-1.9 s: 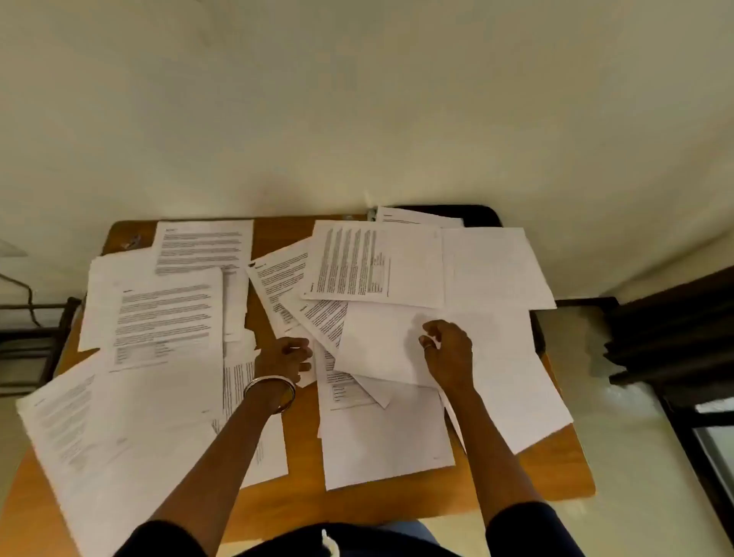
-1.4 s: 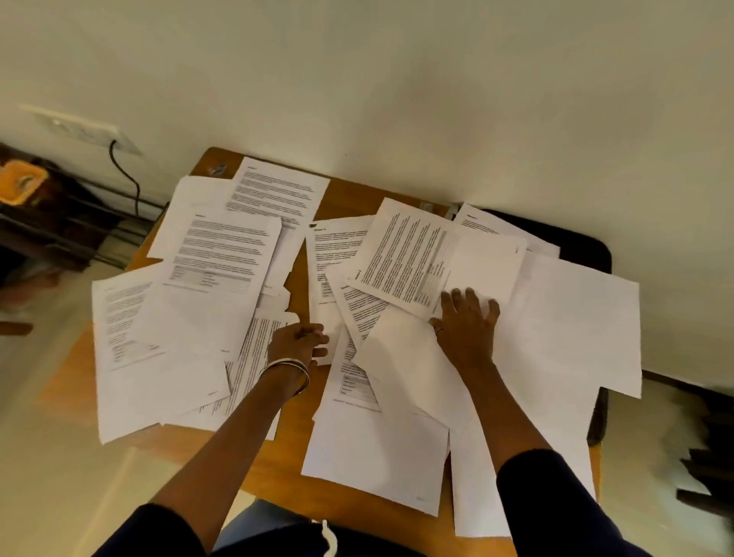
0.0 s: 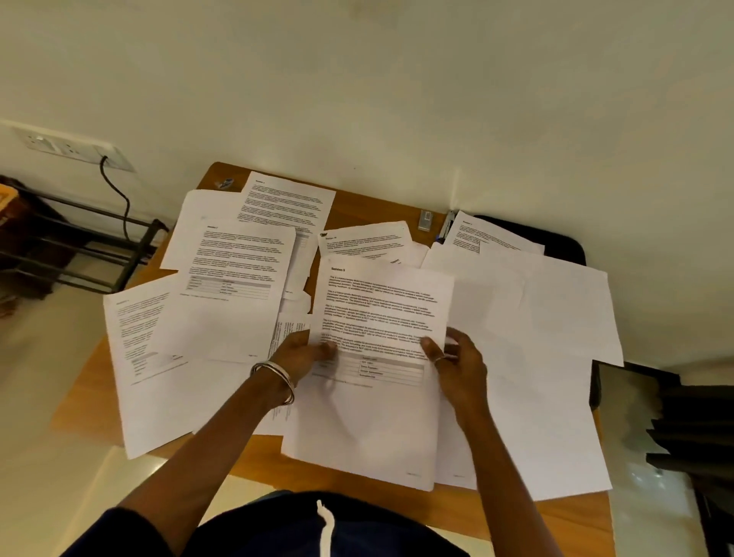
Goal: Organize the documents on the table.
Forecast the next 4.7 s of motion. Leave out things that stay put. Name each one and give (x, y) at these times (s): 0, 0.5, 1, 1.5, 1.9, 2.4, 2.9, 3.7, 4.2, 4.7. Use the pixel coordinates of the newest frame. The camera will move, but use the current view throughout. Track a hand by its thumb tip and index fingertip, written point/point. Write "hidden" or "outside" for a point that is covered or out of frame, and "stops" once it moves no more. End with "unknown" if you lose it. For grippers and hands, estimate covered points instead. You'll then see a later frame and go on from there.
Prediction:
printed sheet with text and table: (373, 368) (369, 366) (353, 328) (376, 209) (362, 235) (346, 264) (405, 255) (428, 309) (424, 301) (424, 301)
printed sheet with text and table: (473, 296) (473, 296) (460, 319) (456, 294) (401, 321) (419, 329) (467, 344) (480, 393) stops
left hand: (335, 347)/(341, 334) (324, 348)/(324, 338) (328, 307)/(335, 276) (397, 261)/(396, 262) (352, 279)/(349, 268) (339, 282)/(341, 271) (385, 238)/(374, 217) (394, 339)/(401, 317) (351, 384)/(352, 359) (359, 396)/(359, 363)
right hand: (424, 341)/(433, 335) (450, 347)/(455, 346) (468, 346)/(496, 358) (398, 353)/(406, 314) (429, 302)/(447, 290) (480, 325)/(494, 316) (505, 347)/(511, 352) (522, 382)/(540, 370) (405, 418)/(408, 393) (499, 417)/(512, 400)

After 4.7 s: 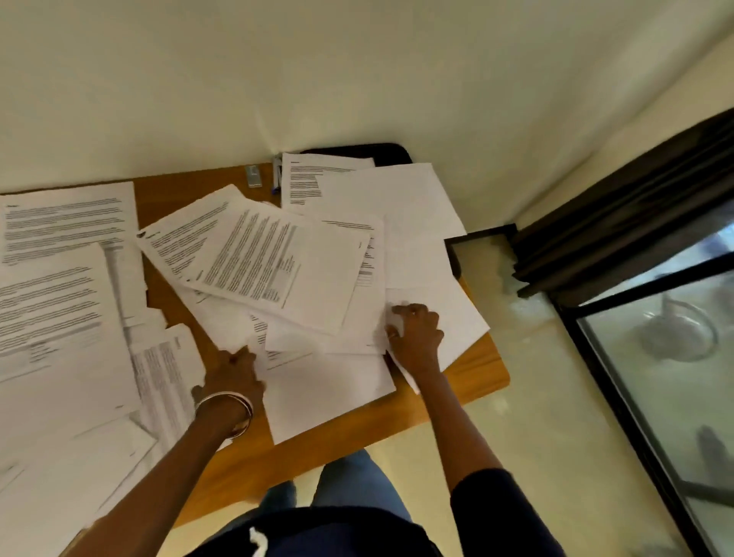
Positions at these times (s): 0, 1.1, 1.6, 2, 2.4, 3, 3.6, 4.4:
printed sheet with blank back: (392, 207) (464, 151) (370, 203) (359, 224) (367, 216) (343, 287) (342, 280) (313, 324)
printed sheet with blank back: (415, 264) (415, 264) (415, 264) (415, 264) (415, 264) (415, 264) (409, 239) (410, 239)
left hand: (262, 378)/(249, 348) (393, 280)/(396, 246) (288, 199)/(289, 209) (308, 283)/(289, 274) (308, 260)/(311, 273) (290, 292)/(290, 283) (289, 293)/(252, 265) (345, 337)/(355, 279)
right hand: (392, 324)/(396, 305) (488, 108)/(484, 111) (371, 264)/(360, 256) (384, 282)/(377, 266) (382, 261)/(382, 257) (345, 285)/(340, 271) (416, 255)/(455, 251) (438, 246)/(443, 245)

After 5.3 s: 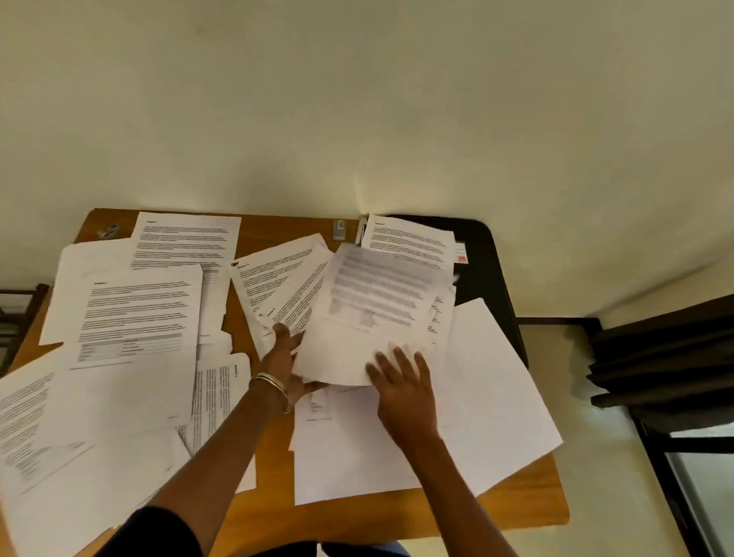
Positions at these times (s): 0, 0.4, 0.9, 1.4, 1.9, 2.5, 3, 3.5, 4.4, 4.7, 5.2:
printed sheet with text and table: (298, 293) (298, 293) (298, 293) (298, 293) (298, 293) (298, 293) (294, 319) hidden hidden hidden hidden
printed sheet with text and table: (439, 322) (439, 322) (439, 322) (439, 322) (439, 322) (439, 322) (439, 322) (439, 322) (363, 313) (386, 295) hidden
printed sheet with blank back: (365, 406) (365, 406) (365, 406) (365, 406) (384, 354) (432, 310) (362, 322) (410, 270) hidden hidden (369, 287)
printed sheet with blank back: (373, 316) (364, 335) (367, 329) (458, 301) (449, 305) (449, 305) (449, 305) (467, 264) (442, 286) stops
sheet titled Sample Health Report: hidden hidden hidden hidden hidden hidden hidden (372, 374) (372, 374) (372, 374) (342, 331)
left hand: (288, 327)/(317, 336) (302, 375)/(307, 364) (303, 369)/(309, 365) (330, 387)/(312, 378) (333, 364)/(333, 365) (321, 383)/(317, 388) (335, 371)/(339, 360) (319, 383)/(318, 380) (321, 357)/(332, 361) (307, 373)/(308, 377) (288, 328)/(273, 331)
right hand: (391, 402)/(377, 373) (379, 416)/(373, 385) (394, 422)/(381, 387) (467, 380)/(467, 362) (382, 458)/(377, 365) (449, 322)/(453, 317) (363, 368)/(363, 336) (450, 297)/(470, 278) (395, 339)/(397, 342) (419, 323)/(419, 314) (392, 360)/(390, 309)

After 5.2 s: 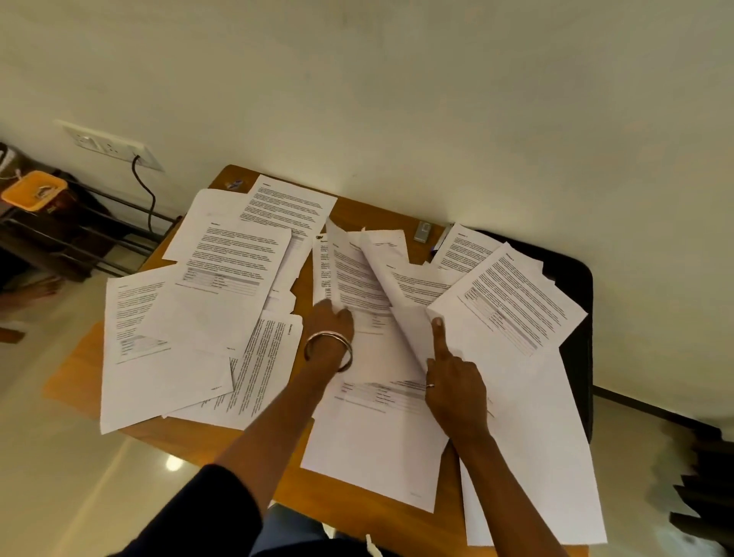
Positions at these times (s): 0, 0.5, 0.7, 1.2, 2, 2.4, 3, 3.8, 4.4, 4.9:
printed sheet with blank back: (424, 287) (365, 305) (365, 305) (365, 305) (365, 305) hidden hidden hidden hidden hidden
sheet titled Sample Health Report: (365, 301) (94, 186) (4, 184) (20, 277) (207, 330) (227, 359) (220, 353) (165, 345) (153, 331) (187, 321)
left hand: (341, 304)/(328, 303) (256, 212)/(254, 208) (258, 230)/(264, 224) (260, 271)/(274, 260) (334, 257)/(339, 230) (354, 255)/(357, 241) (293, 240)/(290, 251) (273, 235)/(270, 241) (264, 236)/(254, 237) (273, 234)/(265, 238)
right hand: (430, 370)/(441, 317) (345, 350)/(343, 340) (388, 268)/(387, 263) (340, 276)/(343, 284) (357, 318)/(362, 289) (371, 270)/(380, 252) (428, 270)/(443, 257) (423, 264)/(422, 266) (421, 267)/(419, 264) (421, 266)/(436, 258)

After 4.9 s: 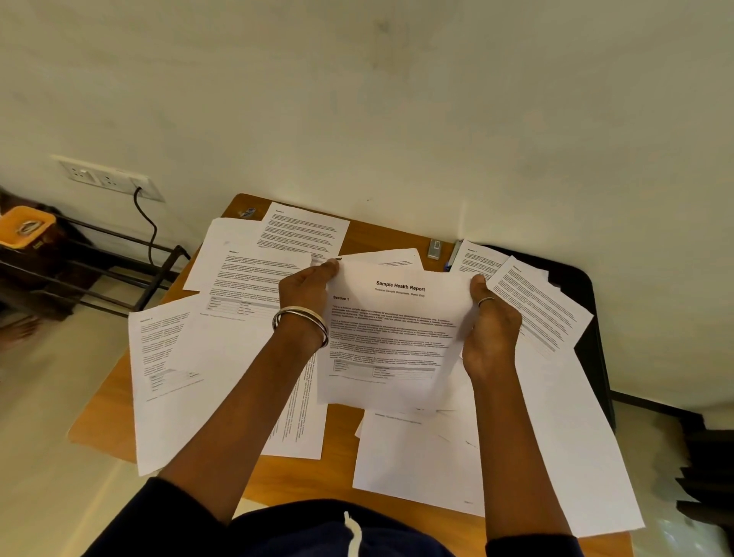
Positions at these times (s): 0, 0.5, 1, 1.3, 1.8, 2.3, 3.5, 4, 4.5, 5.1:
sheet titled Sample Health Report: (390, 339) (388, 341) (386, 338) (385, 338) (377, 339) (374, 342) (397, 319) (406, 353) (411, 373) (390, 391)
left hand: (335, 260)/(333, 263) (335, 257)/(328, 257) (334, 256)/(324, 250) (331, 256)/(323, 252) (323, 255)/(309, 249) (315, 254)/(301, 255) (351, 286)/(352, 289) (357, 310)/(355, 309) (360, 332)/(354, 334) (332, 349)/(331, 351)
right hand: (469, 282)/(486, 274) (462, 292)/(481, 282) (465, 281)/(489, 273) (460, 280)/(473, 272) (453, 285)/(460, 277) (451, 287)/(459, 281) (462, 325)/(462, 301) (501, 304)/(506, 285) (502, 327)/(504, 321) (496, 329)/(482, 337)

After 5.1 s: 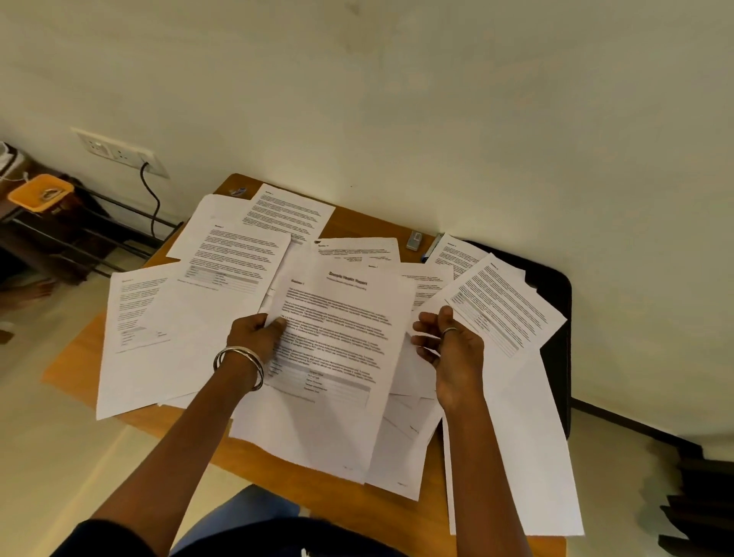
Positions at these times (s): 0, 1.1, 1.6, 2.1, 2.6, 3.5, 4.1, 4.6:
printed sheet with text and table: hidden (349, 312) (356, 290) (393, 287) (357, 295) (344, 288) (275, 280) (275, 280)
sheet titled Sample Health Report: (327, 362) (244, 346) (243, 352) (244, 352) (251, 350) stops
white printed report page: (396, 459) (396, 459) (396, 459) (396, 459) (396, 459) (393, 425) (385, 195) (331, 354)
left hand: (281, 318)/(282, 321) (208, 334)/(207, 344) (209, 339)/(207, 345) (209, 340)/(207, 347) (206, 340)/(175, 304) (206, 337)/(217, 330) (212, 335)/(220, 327) (242, 328)/(245, 329)
right hand: (437, 312)/(422, 317) (355, 368)/(374, 356) (355, 315)/(357, 318) (404, 310)/(426, 298) (339, 347)/(340, 343) (330, 322)/(338, 330) (324, 204)/(336, 202) (252, 377)/(258, 368)

